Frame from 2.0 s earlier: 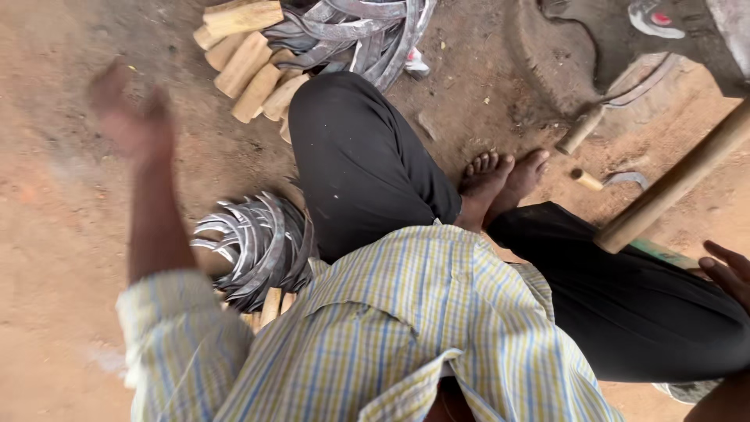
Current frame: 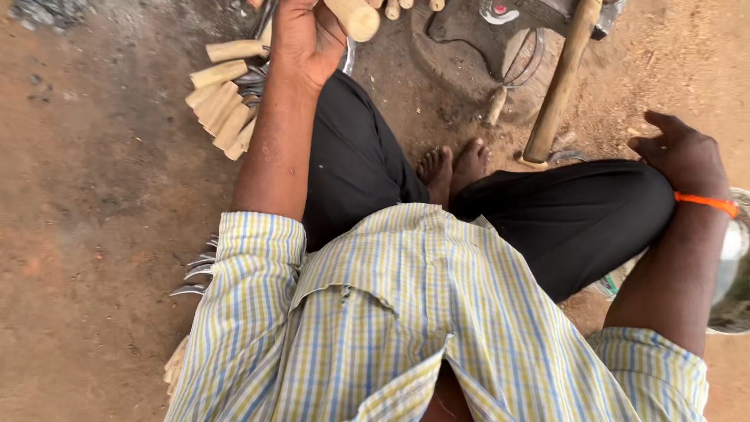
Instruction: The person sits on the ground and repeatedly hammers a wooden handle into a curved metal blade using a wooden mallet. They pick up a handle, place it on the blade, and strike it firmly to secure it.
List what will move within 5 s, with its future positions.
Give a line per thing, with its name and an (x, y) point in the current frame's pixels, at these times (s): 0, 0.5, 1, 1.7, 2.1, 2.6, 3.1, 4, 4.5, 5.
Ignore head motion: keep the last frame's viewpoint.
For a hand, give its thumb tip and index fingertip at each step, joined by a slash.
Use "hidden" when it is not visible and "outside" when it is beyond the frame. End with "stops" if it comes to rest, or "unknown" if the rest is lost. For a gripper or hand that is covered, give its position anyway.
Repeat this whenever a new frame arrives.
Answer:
hammer with long wooden handle: (566, 68) (566, 68) (566, 68) (681, 47) outside (661, 13) (673, 19) (562, 72) (581, 72) (580, 67)
curved sickle with wooden handle: hidden outside outside outside outside outside outside outside (503, 34) (520, 19)
right hand: (631, 142)/(653, 119) (637, 166)/(654, 141) (588, 112)/(603, 88) (640, 89)/(715, 25) (671, 46)/outside (638, 61)/outside (625, 60)/outside (543, 77)/(591, 35) (567, 79)/(595, 45) (563, 82)/(599, 43)

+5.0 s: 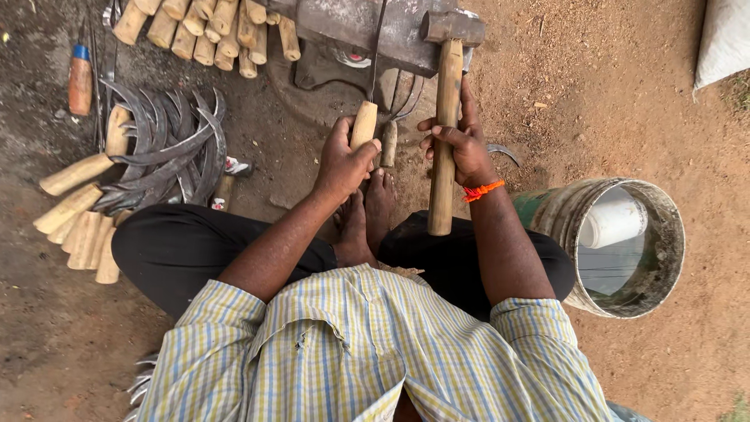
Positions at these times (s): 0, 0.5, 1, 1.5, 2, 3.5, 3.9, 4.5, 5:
hammer with long wooden handle: (448, 115) (487, 100) (611, 77) (580, 66) (582, 62) (547, 68) (595, 64) (478, 83) (454, 84)
curved sickle with wooden handle: (373, 80) (376, 72) (382, 70) (384, 66) (390, 58) (400, 49) (401, 50) (394, 54) (389, 59)
left hand: (376, 142)/(366, 124) (372, 130)/(355, 105) (341, 140)/(349, 117) (343, 131)/(355, 108) (352, 126)/(361, 98) (362, 108)/(374, 76) (360, 108)/(371, 79) (359, 118)/(370, 84) (350, 121)/(363, 90)
right hand: (436, 131)/(462, 78) (466, 130)/(505, 69) (541, 107)/(638, 73) (504, 106)/(562, 52) (512, 104)/(572, 61) (491, 97)/(526, 55) (531, 110)/(610, 69) (483, 104)/(504, 50) (478, 112)/(516, 45)

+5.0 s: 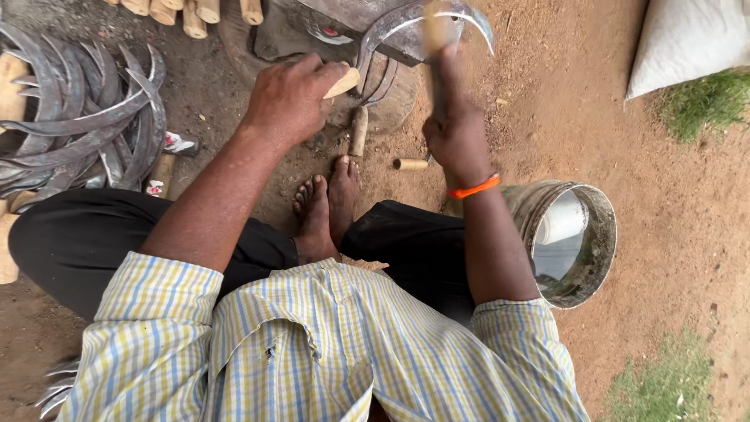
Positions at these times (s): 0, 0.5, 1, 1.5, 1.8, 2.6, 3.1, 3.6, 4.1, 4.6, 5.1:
hammer with long wooden handle: (443, 76) (452, 81) (456, 75) (465, 74) (544, 67) (547, 56) (587, 57) (580, 52) (504, 47) (446, 84) (467, 75)
curved sickle with wooden handle: (373, 38) (365, 39) (356, 44) (347, 46) (337, 53) (327, 52) (316, 53) (313, 52) (297, 55) (287, 54) (275, 54)
left hand: (323, 101)/(340, 69) (315, 109)/(330, 79) (310, 121)/(323, 85) (307, 132)/(309, 95) (297, 134)/(310, 105) (293, 143)/(301, 112) (289, 146)/(295, 117) (287, 150)/(288, 119) (275, 156)/(277, 124) (266, 158)/(266, 125) (255, 160)/(258, 126)
right hand: (463, 109)/(513, 45) (466, 110)/(517, 32) (485, 106)/(542, 42) (460, 124)/(492, 50) (490, 100)/(567, 39) (492, 111)/(558, 31) (506, 95)/(575, 27) (518, 92)/(600, 29) (470, 94)/(518, 24) (457, 109)/(478, 29) (446, 113)/(476, 44)

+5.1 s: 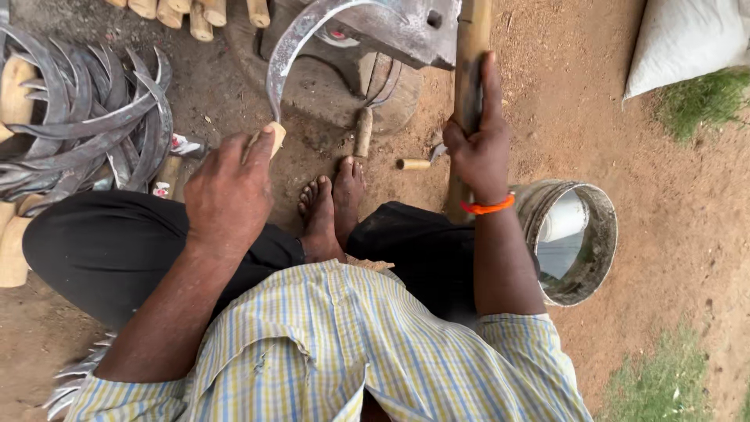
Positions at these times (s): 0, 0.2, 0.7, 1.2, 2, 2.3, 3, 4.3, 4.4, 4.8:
hammer with long wooden handle: (470, 82) (459, 92) (590, 95) (546, 90) (449, 82) (599, 101) (464, 81) (601, 95) (570, 84) (578, 85)
curved sickle with wooden handle: (281, 61) (283, 57) (369, 27) (370, 28) (376, 32) (373, 36) (373, 37) (366, 69) (368, 67) (366, 76)
left hand: (261, 165)/(265, 132) (261, 163)/(260, 128) (356, 75)/(352, 66) (359, 73)/(355, 63) (359, 79)/(350, 61) (358, 79)/(350, 63) (348, 81)/(340, 68) (324, 112)/(322, 103) (325, 112)/(323, 101) (317, 124)/(315, 116)
right hand: (449, 119)/(480, 52) (452, 131)/(476, 68) (536, 125)/(626, 76) (503, 130)/(565, 63) (438, 126)/(465, 57) (516, 133)/(595, 106) (449, 115)/(490, 44) (533, 121)/(637, 88) (506, 106)/(596, 56) (515, 125)/(593, 80)

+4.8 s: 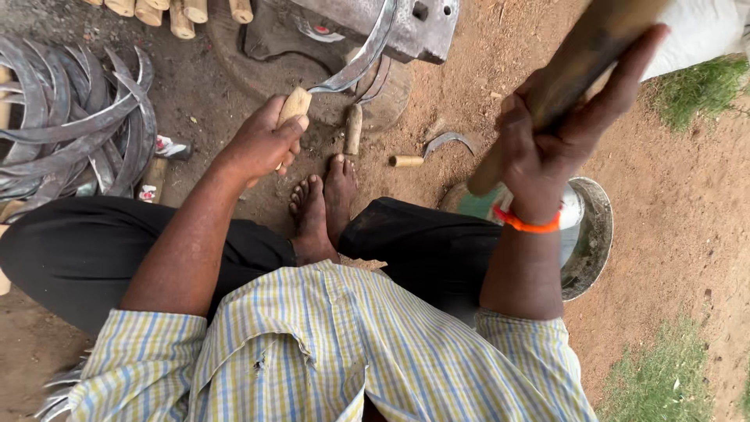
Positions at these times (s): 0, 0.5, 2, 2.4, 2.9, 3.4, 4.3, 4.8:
hammer with long wooden handle: (568, 73) (594, 69) (461, 65) (443, 72) (451, 109) (440, 97) (419, 80) (388, 82)
curved sickle with wooden handle: (354, 70) (350, 85) (347, 114) (347, 118) (338, 68) (355, 46) (310, 43) (272, 59)
left hand: (305, 120)/(303, 112) (294, 134)/(295, 125) (268, 158)/(272, 149) (267, 163)/(271, 150) (306, 128)/(292, 104) (337, 121)/(323, 80) (261, 120)/(269, 91) (248, 100)/(252, 78)
right hand: (506, 115)/(584, 67) (530, 104)/(635, 67) (457, 91)/(496, 17) (446, 94)/(465, 15) (439, 136)/(465, 74) (425, 135)/(457, 72) (417, 105)/(421, 41) (369, 130)/(411, 59)

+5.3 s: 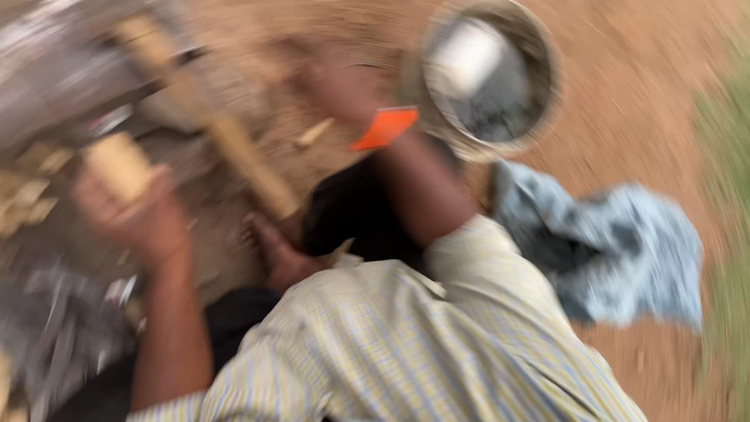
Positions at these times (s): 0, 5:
curved sickle with wooden handle: (111, 131) outside
left hand: (159, 176)/(104, 163) outside

